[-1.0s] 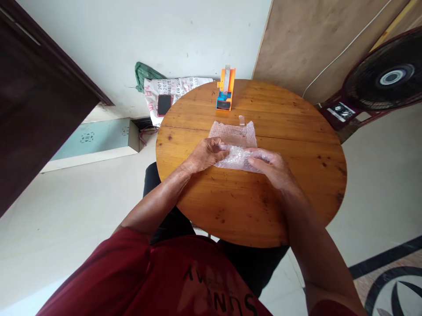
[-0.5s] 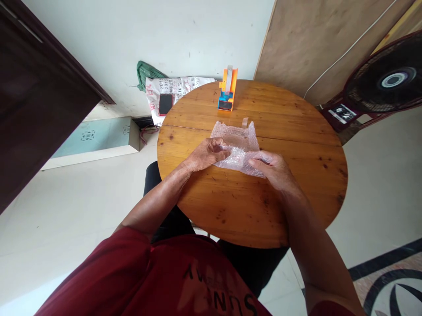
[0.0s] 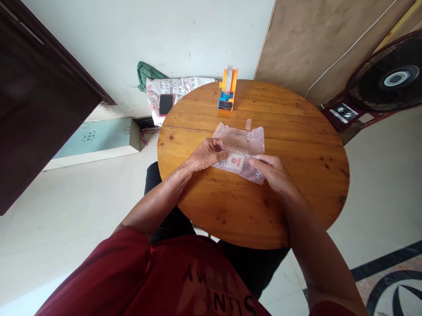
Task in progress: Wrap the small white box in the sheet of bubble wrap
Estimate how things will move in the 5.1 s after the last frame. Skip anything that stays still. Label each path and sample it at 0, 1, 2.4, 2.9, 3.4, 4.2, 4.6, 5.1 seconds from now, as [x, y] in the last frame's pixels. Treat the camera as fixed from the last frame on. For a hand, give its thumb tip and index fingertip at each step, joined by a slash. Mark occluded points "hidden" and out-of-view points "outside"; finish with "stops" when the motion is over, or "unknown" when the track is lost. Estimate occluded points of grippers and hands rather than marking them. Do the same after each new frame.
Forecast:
sheet of bubble wrap: [239, 152] [239, 149] [236, 148] [231, 149] [230, 149] [235, 148] [238, 148] [242, 146]
left hand: [229, 157]/[222, 154] [228, 159]/[238, 148] [241, 157]/[237, 149] [219, 157]/[205, 158] [220, 156]/[209, 156] [226, 160]/[226, 159] [230, 158]/[231, 157] [236, 158]/[238, 159]
right hand: [248, 161]/[249, 169] [249, 162]/[256, 171] [243, 166]/[236, 163] stops

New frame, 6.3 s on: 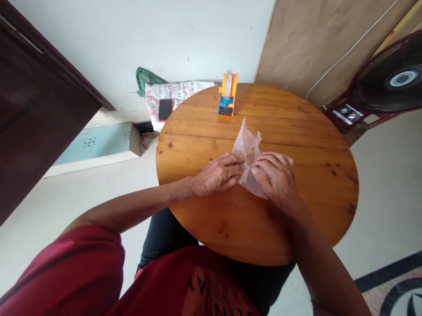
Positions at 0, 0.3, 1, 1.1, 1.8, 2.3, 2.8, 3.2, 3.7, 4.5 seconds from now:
sheet of bubble wrap: [249, 160] [250, 161] [255, 165] [256, 166] [255, 172] [254, 174] [249, 166] [249, 165] [247, 161] [242, 158]
left hand: [239, 175]/[243, 176] [240, 176]/[243, 176] [239, 178]/[242, 179] [240, 178]/[243, 179] [239, 178]/[243, 178] [239, 183]/[242, 179] stops
right hand: [253, 170]/[251, 170] [258, 164]/[255, 168] [251, 138]/[248, 138] [252, 139]/[249, 141] [248, 157]/[243, 162] [246, 157]/[237, 152] [261, 185]/[265, 174] [259, 180]/[260, 183] [257, 177]/[264, 185] [245, 171]/[245, 176]

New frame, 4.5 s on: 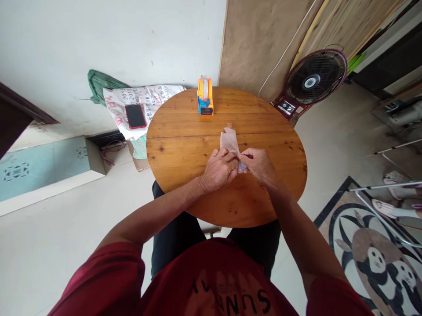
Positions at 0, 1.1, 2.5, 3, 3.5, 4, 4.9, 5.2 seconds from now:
left hand: [237, 167]/[236, 167] [238, 161]/[230, 159] [238, 163]/[236, 162] [240, 165]/[237, 163] [240, 166]/[237, 163] [239, 166]/[236, 163] [235, 165]/[233, 159] [233, 165]/[231, 161]
right hand: [238, 157]/[238, 160] [239, 165]/[235, 169] [238, 154]/[237, 155] [239, 146]/[237, 147] [227, 136]/[232, 138] [230, 135]/[234, 138] [234, 136]/[237, 138] [236, 141]/[234, 140]

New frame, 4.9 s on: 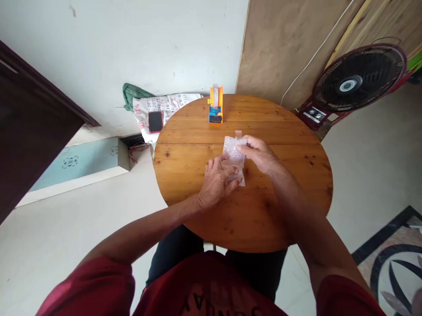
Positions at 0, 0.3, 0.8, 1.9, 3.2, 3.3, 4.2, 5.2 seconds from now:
sheet of bubble wrap: [235, 157] [233, 160] [233, 166] [235, 180] [235, 170] [234, 168] [231, 165] [230, 167]
left hand: [238, 179]/[237, 172] [236, 178]/[234, 173] [235, 177]/[234, 171] [232, 178]/[230, 168] [234, 174]/[234, 171] [235, 166]/[235, 168] [232, 154]/[231, 158] [234, 154]/[232, 159]
right hand: [235, 148]/[241, 149] [236, 154]/[236, 152] [238, 166]/[239, 166] [240, 182]/[233, 181] [238, 178]/[235, 167] [235, 176]/[235, 161] [230, 171]/[240, 154] [232, 167]/[230, 161]

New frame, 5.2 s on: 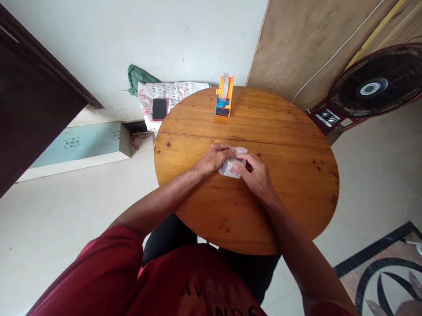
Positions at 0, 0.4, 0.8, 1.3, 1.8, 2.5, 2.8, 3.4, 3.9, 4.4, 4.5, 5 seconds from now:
sheet of bubble wrap: [233, 164] [235, 163] [237, 163] [238, 164] [239, 166] [239, 170] [236, 169] [233, 166] [240, 163] [238, 166] stops
small white box with red print: [234, 168] [235, 169] [237, 168] [238, 168] [240, 170] [241, 172] [238, 170] [235, 166] [242, 163] stops
left hand: [238, 151]/[236, 156] [237, 168]/[242, 159] [240, 169]/[240, 158] [240, 170]/[240, 158] [242, 172]/[243, 161] [243, 174]/[244, 162] [243, 167]/[242, 159] [240, 157]/[239, 155] [242, 159]/[244, 153] [238, 157]/[240, 152] [239, 157]/[240, 153] [241, 162]/[238, 157]
right hand: [234, 165]/[234, 158] [235, 165]/[252, 143] [240, 163]/[251, 145] [248, 164]/[253, 147] [254, 165]/[251, 152] [251, 164]/[246, 166] [247, 166]/[242, 167] [242, 171]/[237, 162] [239, 174]/[250, 148] [240, 173]/[244, 154] stops

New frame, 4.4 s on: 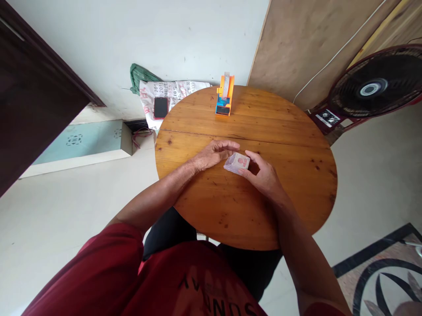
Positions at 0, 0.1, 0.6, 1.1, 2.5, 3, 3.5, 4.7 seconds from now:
left hand: [237, 153]/[239, 149] [238, 154]/[240, 150] [240, 159]/[237, 154] [237, 160]/[235, 155] [237, 159]/[233, 156] [236, 157]/[238, 151] [240, 159]/[237, 158] [233, 152]/[234, 147]
right hand: [239, 170]/[243, 151] [238, 171]/[243, 150] [239, 168]/[242, 151] [237, 168]/[239, 153] [238, 169]/[241, 152] [239, 170]/[241, 151] [239, 169]/[237, 158] [238, 175]/[244, 147]

